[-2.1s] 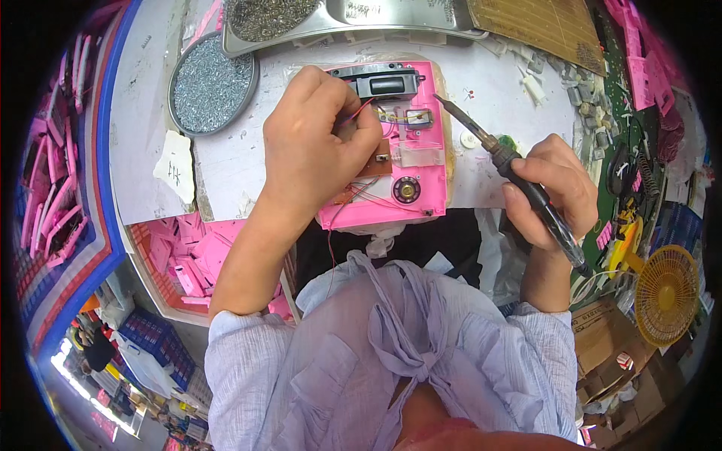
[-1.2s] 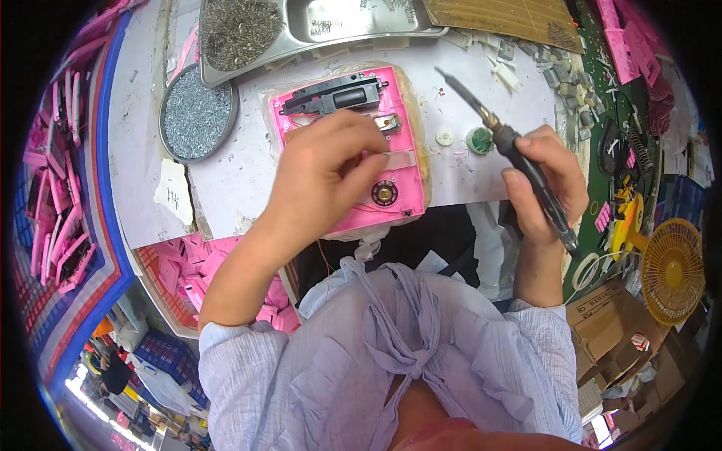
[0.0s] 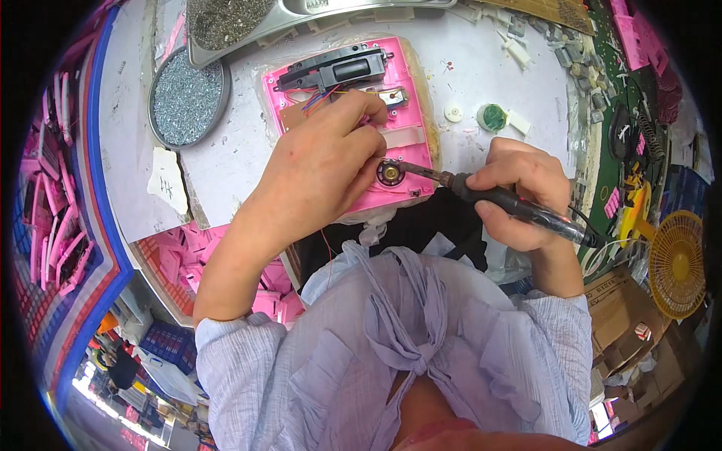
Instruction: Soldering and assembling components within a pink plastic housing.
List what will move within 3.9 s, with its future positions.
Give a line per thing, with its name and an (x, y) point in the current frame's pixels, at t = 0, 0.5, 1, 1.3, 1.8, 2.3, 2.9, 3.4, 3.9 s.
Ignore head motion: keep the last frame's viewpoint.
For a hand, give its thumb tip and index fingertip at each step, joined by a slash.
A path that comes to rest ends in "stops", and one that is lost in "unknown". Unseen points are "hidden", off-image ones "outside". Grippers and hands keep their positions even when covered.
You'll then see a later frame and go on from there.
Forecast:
soldering iron: (494, 196) (502, 192) (507, 196) (498, 197) (500, 194) (566, 191) (664, 222) hidden hidden
left hand: (367, 162)/(374, 149) (371, 161)/(377, 149) (376, 165)/(380, 152) (375, 166)/(381, 153) (372, 166)/(381, 156) (367, 167)/(376, 156) (364, 163)/(370, 152) (341, 157)/(354, 141) (358, 168)/(370, 151)
right hand: (482, 204)/(476, 182) (491, 202)/(488, 177) (496, 210)/(494, 182) (491, 207)/(487, 182) (484, 200)/(479, 177) (566, 204)/(569, 173) (666, 191)/(667, 188) (424, 192)/(436, 172) (400, 170)/(414, 162)

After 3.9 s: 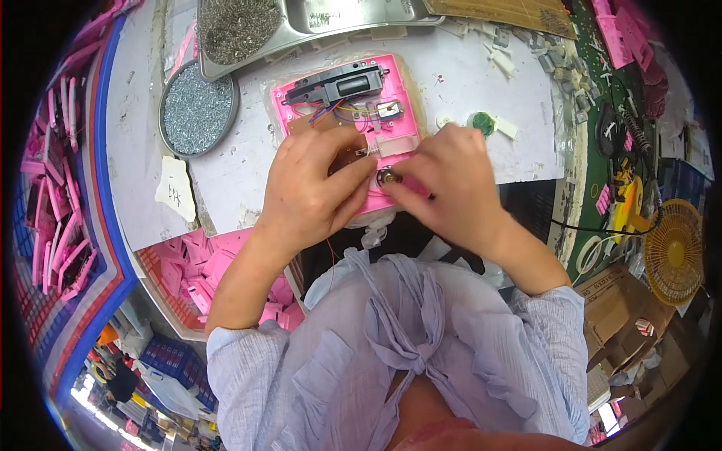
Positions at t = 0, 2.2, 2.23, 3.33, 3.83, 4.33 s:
pink plastic back cover: hidden hidden hidden (544, 104) (419, 116) (355, 137)
left hand: (360, 175)/(371, 158) (378, 102)/(382, 92) (378, 100)/(384, 89) (420, 166)/(397, 104) (377, 155)/(344, 91) (331, 174)/(278, 121)

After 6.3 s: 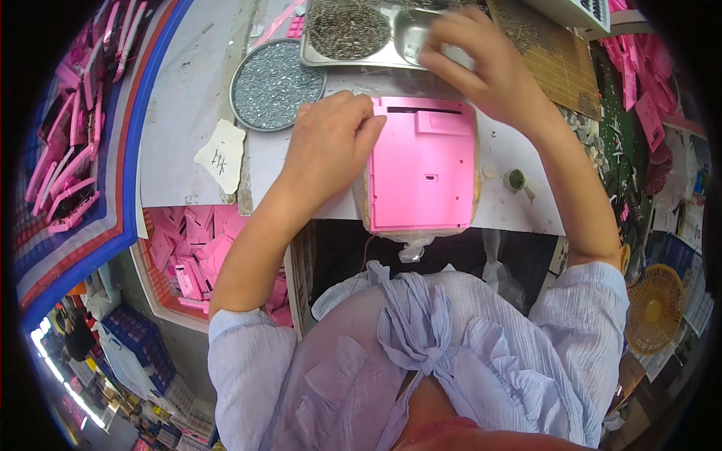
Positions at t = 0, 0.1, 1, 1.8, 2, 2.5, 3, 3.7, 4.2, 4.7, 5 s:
left hand: (381, 121)/(362, 125) (381, 121)/(362, 124) (262, 94)/(252, 102) (436, 177)/(425, 179) (445, 189)/(436, 179) (455, 209)/(451, 192) (449, 259)/(453, 250) (405, 203)/(398, 201) (405, 209)/(404, 203) (404, 204)/(397, 206) (412, 206)/(408, 203)
right hand: (421, 59)/(430, 58) (460, 88)/(464, 85) (290, 72)/(292, 68) (273, 42)/(274, 39) (336, 23)/(343, 20) (510, 175)/(513, 166) (461, 261)/(472, 252) (477, 164)/(476, 156) (473, 160)/(472, 145) unknown

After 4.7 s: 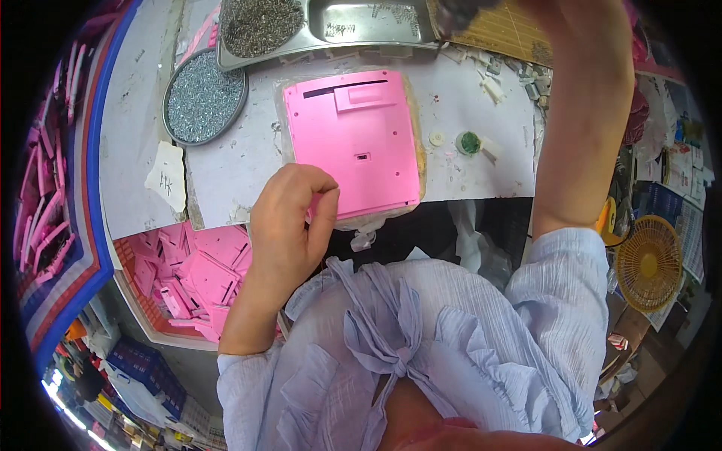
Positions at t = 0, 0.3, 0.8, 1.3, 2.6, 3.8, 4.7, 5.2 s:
electric screwdriver: hidden (559, 177) (551, 183) (585, 179) (568, 208) (552, 256) (520, 156) (504, 14)
left hand: (339, 192)/(329, 196) (349, 192)/(341, 191) (382, 187)/(381, 181) (388, 190)/(394, 176) (395, 215)/(398, 196) (319, 147)/(304, 155) (357, 178)/(342, 184) (359, 181)/(344, 186)

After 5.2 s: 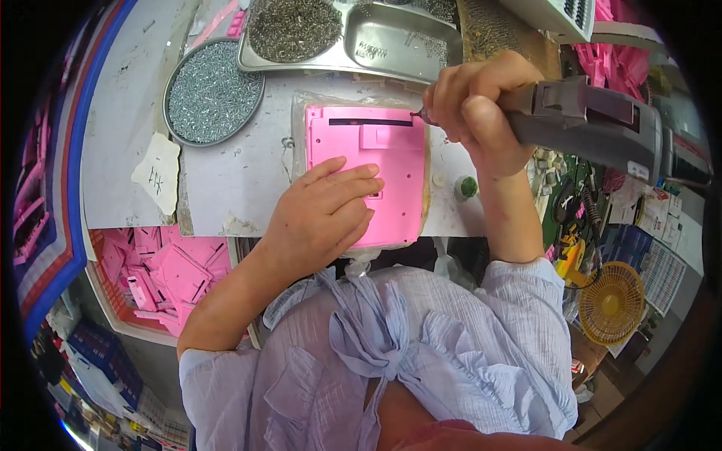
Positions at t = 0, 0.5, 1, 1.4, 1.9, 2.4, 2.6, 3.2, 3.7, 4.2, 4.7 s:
electric screwdriver: (564, 118) (574, 251) (504, 152) (429, 28) (446, 106) (366, 280) (375, 285) (418, 294) (431, 324) (427, 378) (429, 337)
left hand: (365, 211)/(351, 215) (359, 201)/(360, 192) (267, 144)/(254, 123) (218, 98)/(209, 106) (271, 154)/(261, 153) (306, 185)/(298, 176) (298, 180)/(287, 167) (223, 83)/(211, 92) (225, 82)/(214, 89) (324, 245)/(318, 241) (314, 241)/(333, 214)
right hand: (477, 105)/(481, 106) (570, 349)/(543, 260) (434, 156)/(400, 125) (301, 65)/(321, 64) (282, 140)/(327, 116) (339, 312)/(296, 186) (328, 314)/(310, 206) (292, 264)/(308, 259) (348, 341)/(371, 270) (380, 402)/(381, 336) (328, 339)/(345, 299)

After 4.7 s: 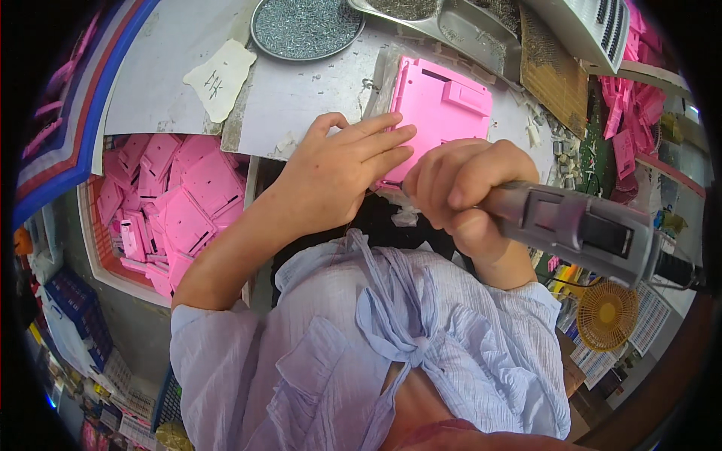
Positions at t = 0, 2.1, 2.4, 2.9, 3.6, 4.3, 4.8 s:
pink plastic back cover: (435, 124) (168, 229) hidden hidden hidden hidden hidden
electric screwdriver: (547, 220) (615, 165) (618, 161) (624, 148) (592, 101) (551, 57) hidden
pink housing with circuit board: hidden hidden hidden hidden (436, 161) (428, 136) (429, 128)
left hand: (371, 182)/(401, 157) (173, 238)/(171, 240) (120, 51)/(94, 52) unknown
right hand: (441, 231)/(457, 195) (635, 177)/(623, 155) (635, 165)/(619, 137) (634, 155)/(647, 123) (500, 130)/(466, 94) (465, 146)/(467, 128) (432, 211)/(433, 186)

